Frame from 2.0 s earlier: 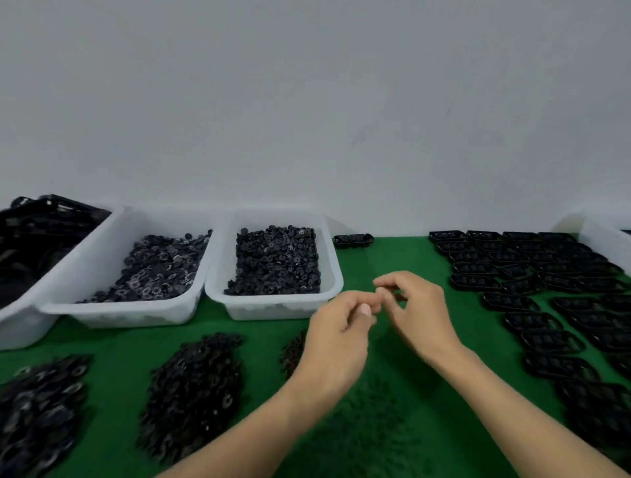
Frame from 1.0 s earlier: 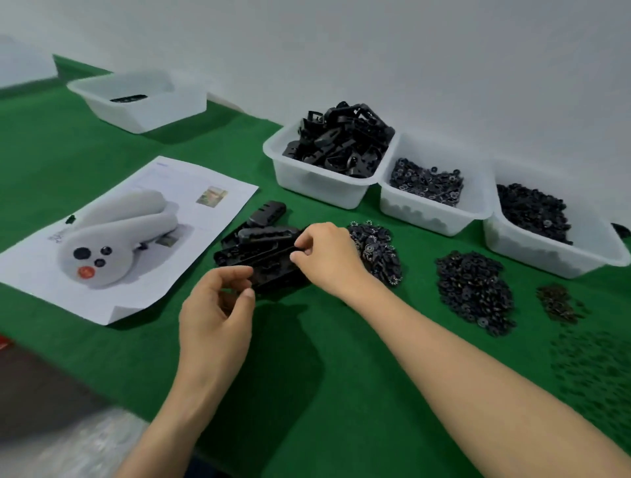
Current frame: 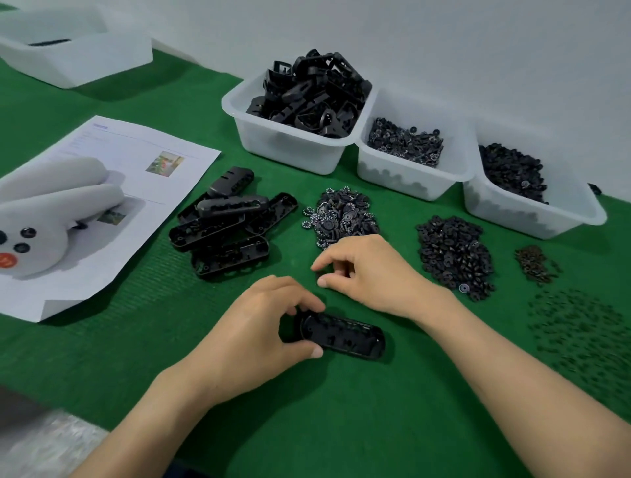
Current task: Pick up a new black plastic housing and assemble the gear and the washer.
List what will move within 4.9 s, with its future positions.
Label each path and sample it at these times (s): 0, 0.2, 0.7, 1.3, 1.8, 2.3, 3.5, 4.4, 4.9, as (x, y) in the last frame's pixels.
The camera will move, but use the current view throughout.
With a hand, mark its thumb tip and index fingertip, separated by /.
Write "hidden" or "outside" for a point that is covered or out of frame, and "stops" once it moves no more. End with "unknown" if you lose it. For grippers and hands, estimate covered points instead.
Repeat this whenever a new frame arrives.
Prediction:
black plastic housing: (340, 335) (335, 329) (341, 317) stops
small black gear: (326, 263) (328, 259) (350, 284) (325, 308) stops
small black gear: hidden hidden hidden (327, 258) (327, 258) (339, 274) (341, 310) stops
small black gear: hidden hidden hidden hidden hidden hidden hidden (372, 269) (357, 311)
left hand: (327, 354)/(331, 310) (323, 348)/(324, 302) (330, 339)/(325, 298) stops
right hand: (314, 281)/(309, 269) (324, 264)/(324, 266) (347, 289)/(344, 282) (324, 315)/(320, 305) (337, 276)/(326, 259) (342, 279)/(335, 270) (346, 316)/(337, 308) (373, 271)/(378, 278) (359, 318)/(354, 312)

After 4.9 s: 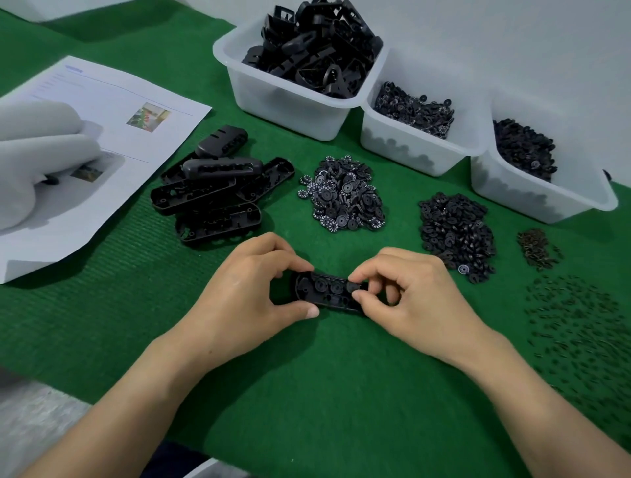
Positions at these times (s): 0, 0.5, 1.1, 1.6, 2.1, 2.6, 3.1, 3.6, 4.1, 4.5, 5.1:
black plastic housing: (334, 293) (336, 294) (406, 322) (457, 341) (455, 335) stops
small black gear: (320, 285) (321, 285) (390, 310) (442, 329) (439, 326) (440, 324) hidden hidden hidden hidden hidden
small black gear: (336, 288) (337, 288) (408, 315) (461, 336) (458, 330) (459, 329) (458, 329) (457, 329) hidden hidden hidden
small black gear: (353, 287) (353, 291) (424, 321) (476, 342) (472, 336) (473, 334) hidden hidden hidden (471, 336) (470, 335)
black washer: hidden hidden hidden hidden (459, 297) (455, 290) (437, 322) stops
black washer: hidden hidden hidden hidden hidden hidden hidden (444, 285) (454, 329) stops
left hand: (322, 311)/(320, 272) (321, 311)/(319, 272) (398, 333)/(390, 287) (445, 359)/(439, 316) (445, 359)/(435, 314) (447, 358)/(435, 309) (443, 356)/(430, 311) stops
right hand: (354, 294)/(350, 288) (364, 291)/(351, 283) (475, 257)/(469, 253) (477, 276)/(466, 257) (452, 298)/(455, 297) (450, 292)/(454, 289) (437, 326)/(430, 317) (435, 285)/(443, 286) (456, 335)/(451, 324) (460, 295)/(460, 289) (451, 301)/(448, 289)

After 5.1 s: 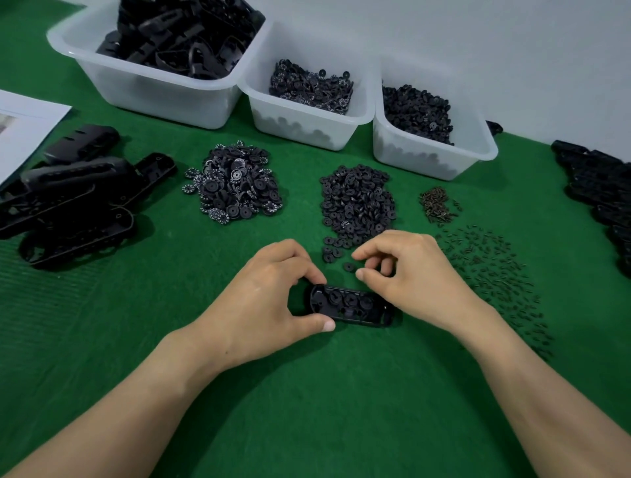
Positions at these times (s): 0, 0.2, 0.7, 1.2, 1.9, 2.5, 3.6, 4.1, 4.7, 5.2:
black plastic housing: (350, 305) (351, 306) (352, 307) (358, 312) (572, 440) (575, 435) (571, 433) stops
black washer: (334, 298) (335, 298) (336, 298) (338, 299) (495, 406) (499, 401) (497, 400) hidden hidden (495, 400)
black washer: (350, 300) (351, 300) (352, 300) (354, 303) (515, 414) (518, 408) (516, 407) hidden hidden (514, 406)
black washer: (349, 267) (351, 266) (366, 302) (370, 307) (535, 424) hidden hidden hidden hidden (532, 412)
tiny dark screw: hidden hidden hidden hidden (542, 367) (513, 383) hidden hidden hidden hidden
tiny dark screw: hidden hidden hidden hidden hidden hidden (491, 369) (504, 402) (504, 401) (514, 406)
left hand: (339, 324)/(330, 287) (339, 325)/(330, 287) (338, 326)/(330, 288) (339, 330)/(334, 290) (509, 448)/(492, 388) (516, 449)/(484, 386) (514, 447)/(482, 388) stops
right hand: (355, 271)/(351, 260) (348, 271)/(344, 266) (366, 307)/(358, 298) (414, 278)/(400, 272) (538, 374)/(536, 367) (514, 383)/(519, 387) (489, 368)/(487, 369) (506, 404)/(506, 406) (507, 402)/(508, 404) (499, 366)/(504, 374)

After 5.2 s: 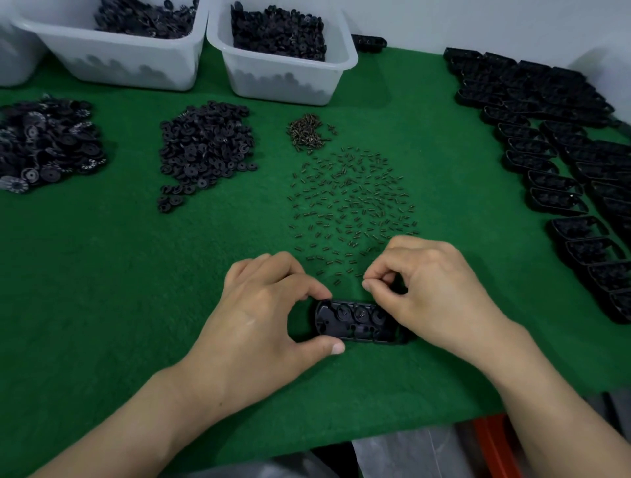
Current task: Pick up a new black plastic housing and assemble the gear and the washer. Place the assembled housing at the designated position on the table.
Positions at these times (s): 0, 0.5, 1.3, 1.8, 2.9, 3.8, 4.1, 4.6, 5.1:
black plastic housing: (360, 322) (359, 320) (361, 319) (353, 275) (372, 63) (371, 47) (371, 47) hidden hidden
black plastic housing: outside outside outside outside outside outside outside outside (43, 261)
black washer: (343, 313) (343, 312) (343, 311) (337, 267) hidden hidden hidden hidden hidden
black washer: (361, 314) (360, 313) (361, 312) (354, 267) hidden hidden hidden hidden hidden
black washer: (379, 316) (379, 315) (379, 314) (372, 268) hidden hidden hidden hidden hidden
tiny dark screw: (361, 314) (360, 313) (361, 312) (354, 267) hidden hidden hidden hidden hidden
tiny dark screw: (363, 282) (378, 311) (379, 314) (372, 268) hidden hidden hidden hidden hidden
left hand: (351, 352)/(334, 305) (350, 348)/(333, 303) (354, 350)/(332, 305) (347, 299)/(331, 256) (372, 89)/(363, 54) (194, 152)/(205, 142) outside outside (6, 274)/(34, 179)
right hand: (363, 281)/(366, 288) (380, 313)/(379, 312) (400, 308)/(382, 304) (382, 292)/(385, 283) (388, 69)/(386, 67) (236, 151)/(247, 163) outside outside (108, 162)/(91, 151)

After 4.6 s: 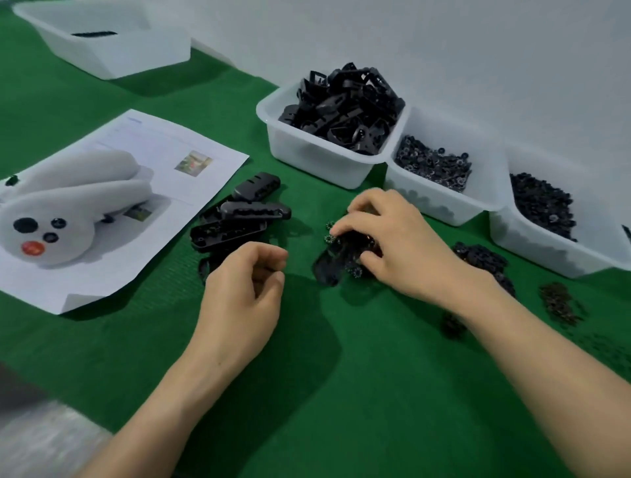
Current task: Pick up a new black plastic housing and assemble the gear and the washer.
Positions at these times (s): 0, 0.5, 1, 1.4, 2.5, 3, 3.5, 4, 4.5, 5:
black plastic housing: (342, 256) (374, 348) (376, 367) (379, 361) stops
small black gear: hidden hidden (397, 301) (395, 303) (373, 346) (365, 349) stops
small black gear: hidden hidden hidden hidden hidden hidden (394, 307) (392, 327) (390, 336) (385, 352)
left hand: (280, 272)/(290, 257) (356, 350)/(406, 293) (369, 394)/(376, 341) (368, 381)/(372, 333) (368, 380)/(368, 333) stops
right hand: (359, 251)/(330, 229) (413, 276)/(402, 263) (417, 310)/(411, 305) (392, 305)/(391, 298) (374, 351)/(367, 340) (381, 323)/(376, 315) (393, 310)/(390, 304) (396, 333)/(395, 323) (387, 344)/(381, 330) (384, 359)/(380, 348)

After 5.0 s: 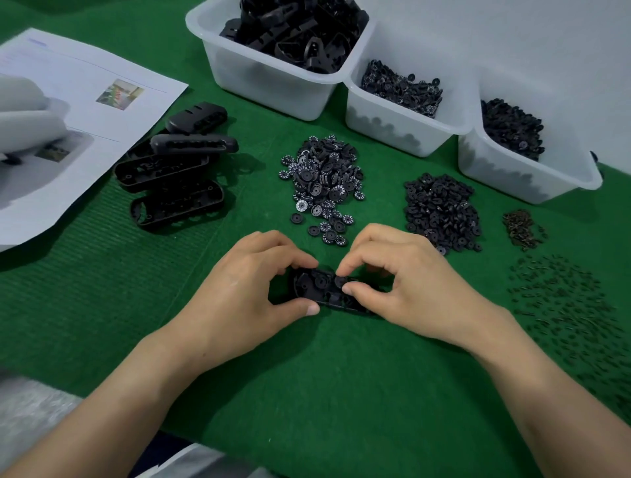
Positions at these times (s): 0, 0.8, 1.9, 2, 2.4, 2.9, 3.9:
black plastic housing: (336, 292) (336, 291) (333, 293) (334, 293) (339, 294) (437, 321) (434, 314)
small black gear: (321, 281) (321, 281) (320, 282) (320, 282) (325, 283) (421, 311) hidden
small black gear: (341, 282) (337, 285) (336, 287) (336, 286) (341, 288) (438, 316) hidden
small black gear: (341, 239) (341, 240) (353, 288) (353, 289) (357, 292) (455, 322) hidden
left hand: (321, 310)/(321, 266) (323, 308)/(323, 264) (320, 309)/(322, 266) (322, 309)/(323, 266) (325, 310)/(327, 265) (430, 331)/(425, 286) (424, 330)/(419, 284)
right hand: (340, 289)/(336, 278) (340, 244)/(342, 240) (353, 290)/(351, 285) (353, 292)/(351, 288) (398, 269)/(383, 266) (452, 267)/(447, 256) (428, 299)/(421, 290)

